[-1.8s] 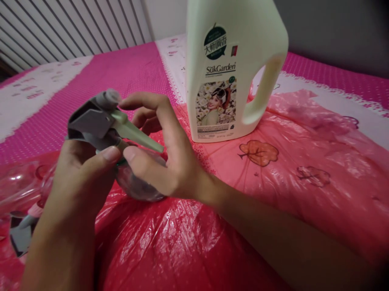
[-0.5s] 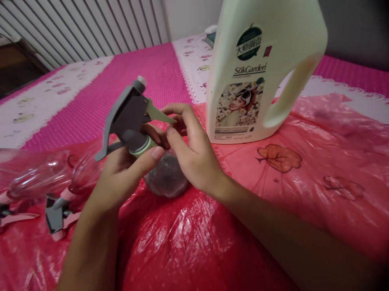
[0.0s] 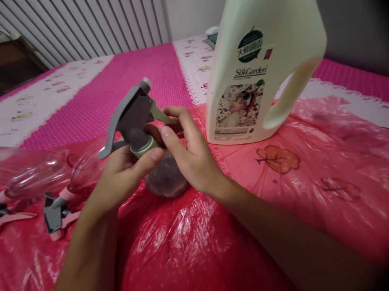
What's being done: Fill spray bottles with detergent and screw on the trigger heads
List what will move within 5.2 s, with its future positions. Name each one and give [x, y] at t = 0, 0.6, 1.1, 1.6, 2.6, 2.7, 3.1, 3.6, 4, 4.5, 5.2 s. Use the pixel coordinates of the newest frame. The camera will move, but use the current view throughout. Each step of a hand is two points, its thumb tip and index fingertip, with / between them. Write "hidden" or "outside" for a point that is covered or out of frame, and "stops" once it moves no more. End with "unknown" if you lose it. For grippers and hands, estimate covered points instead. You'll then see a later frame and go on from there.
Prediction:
grey and green trigger spray head: [134, 118] [138, 118] [138, 119] [144, 117] [154, 130] [155, 126] [149, 133] [153, 135] [148, 144] [145, 153] [126, 149]
round translucent grey bottle: [167, 175] [166, 173] [166, 177] [166, 173] [155, 183] [155, 182] [155, 187] [153, 182] [154, 185] [155, 185] [158, 181]
left hand: [164, 150]/[167, 142] [172, 144]/[167, 138] [168, 156]/[166, 145] [161, 143]/[165, 126] [157, 149]/[166, 132] [156, 149]/[165, 134] [152, 153]/[160, 139] [148, 159]/[155, 155] [148, 162]/[134, 167] [146, 167]/[139, 173] [140, 162]/[139, 167]
right hand: [157, 127]/[157, 118] [150, 128]/[153, 112] [141, 142]/[152, 107] [143, 137]/[153, 107] [169, 140]/[172, 117] [167, 138]/[170, 118] [138, 138]/[144, 128] [142, 207]/[158, 144] [139, 205]/[159, 153] [139, 202]/[159, 152] [154, 201]/[148, 134]

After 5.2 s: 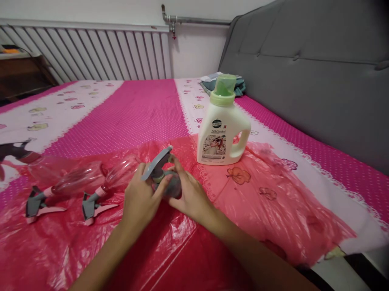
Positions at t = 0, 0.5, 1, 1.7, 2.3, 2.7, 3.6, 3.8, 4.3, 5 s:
left hand: [167, 172]/[161, 175] [170, 171]/[164, 171] [175, 171]/[162, 168] [172, 171]/[159, 164] [165, 173]/[156, 172] [168, 172]/[160, 170] [170, 172]/[160, 170] [169, 170]/[169, 167] [171, 173]/[166, 167] [171, 170]/[170, 164]
right hand: [167, 197]/[168, 157] [166, 195]/[172, 154] [164, 193]/[165, 165] [166, 194]/[162, 167] [169, 193]/[162, 164] stops

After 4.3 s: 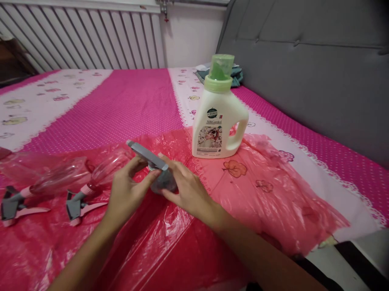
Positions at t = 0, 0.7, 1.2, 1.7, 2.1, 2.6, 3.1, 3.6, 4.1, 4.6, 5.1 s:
grey and green trigger spray head: [148, 157] [147, 157] [144, 160] [148, 157] [153, 155] [148, 161] [161, 173] [169, 172] [165, 178] [163, 168] [164, 168]
left hand: [161, 169]/[156, 162] [160, 166]/[161, 159] [159, 167]/[155, 164] [153, 166]/[157, 165] [165, 166]/[156, 161] [168, 169]/[158, 165] [176, 178]/[166, 171] [174, 187]/[162, 164] [179, 188]/[168, 173] [156, 174]/[152, 151] [165, 175]/[151, 158]
right hand: [159, 189]/[155, 157] [160, 190]/[155, 159] [162, 189]/[158, 165] [160, 188]/[157, 163] [159, 187]/[161, 164] [163, 183]/[160, 157] [153, 180]/[166, 164] [165, 181]/[168, 153] [173, 181]/[148, 163] [161, 174]/[141, 161] [162, 177]/[162, 143]

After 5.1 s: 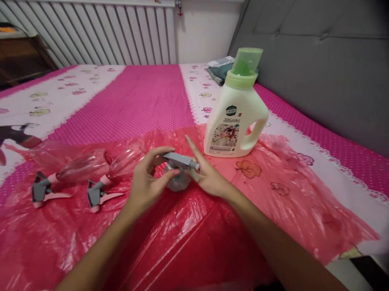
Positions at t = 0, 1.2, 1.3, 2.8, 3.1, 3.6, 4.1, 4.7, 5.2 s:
grey and green trigger spray head: [180, 162] [169, 153] [167, 155] [166, 164] [169, 165] [178, 168] [178, 164] [184, 157] [182, 160]
round translucent grey bottle: [178, 179] [177, 175] [177, 175] [176, 182] [175, 183] [174, 179] [174, 180] [176, 180] [168, 183]
left hand: [182, 169]/[168, 151] [176, 171]/[177, 163] [173, 171]/[175, 167] [185, 179]/[180, 167] [185, 179]/[182, 166] [185, 179]/[182, 162] [186, 179]/[183, 163] [189, 181]/[182, 164] [176, 171]/[179, 153]
right hand: [178, 171]/[178, 137] [177, 180]/[169, 159] [178, 180]/[169, 160] [171, 166]/[165, 165] [168, 173]/[172, 165] [179, 169]/[166, 168] [175, 170]/[161, 150] [170, 176]/[168, 140] [166, 178]/[171, 144]

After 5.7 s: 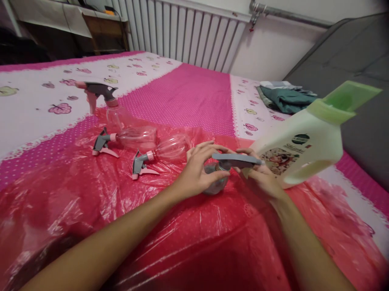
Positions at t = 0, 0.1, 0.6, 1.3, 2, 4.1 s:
grey and green trigger spray head: [236, 162] [234, 159] [235, 159] [231, 156] [226, 160] [227, 161]
left hand: [231, 173]/[229, 158] [233, 173]/[222, 165] [229, 164]/[219, 165] [228, 175]/[228, 162] unknown
right hand: [237, 163]/[232, 153] [260, 153]/[248, 150] [221, 160]/[224, 154] [227, 165]/[218, 149] [226, 168]/[218, 145] [221, 167]/[227, 155]

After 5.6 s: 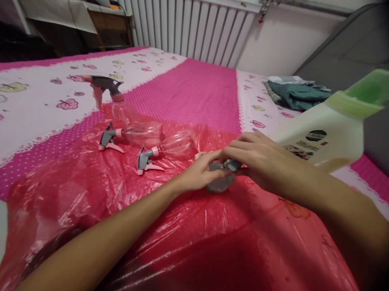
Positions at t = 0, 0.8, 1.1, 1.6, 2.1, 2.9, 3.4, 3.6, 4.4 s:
grey and green trigger spray head: [233, 164] [229, 166] [233, 161] [240, 153] [236, 154] [238, 154] [231, 158] [232, 155] [238, 149]
right hand: [237, 162]/[226, 169] [239, 159]/[225, 166] [237, 158]/[218, 166] [231, 146]/[243, 137] [238, 163]/[236, 164] [237, 157]/[237, 152] [237, 161]/[238, 163] [238, 160]/[239, 161] [234, 152]/[242, 156]

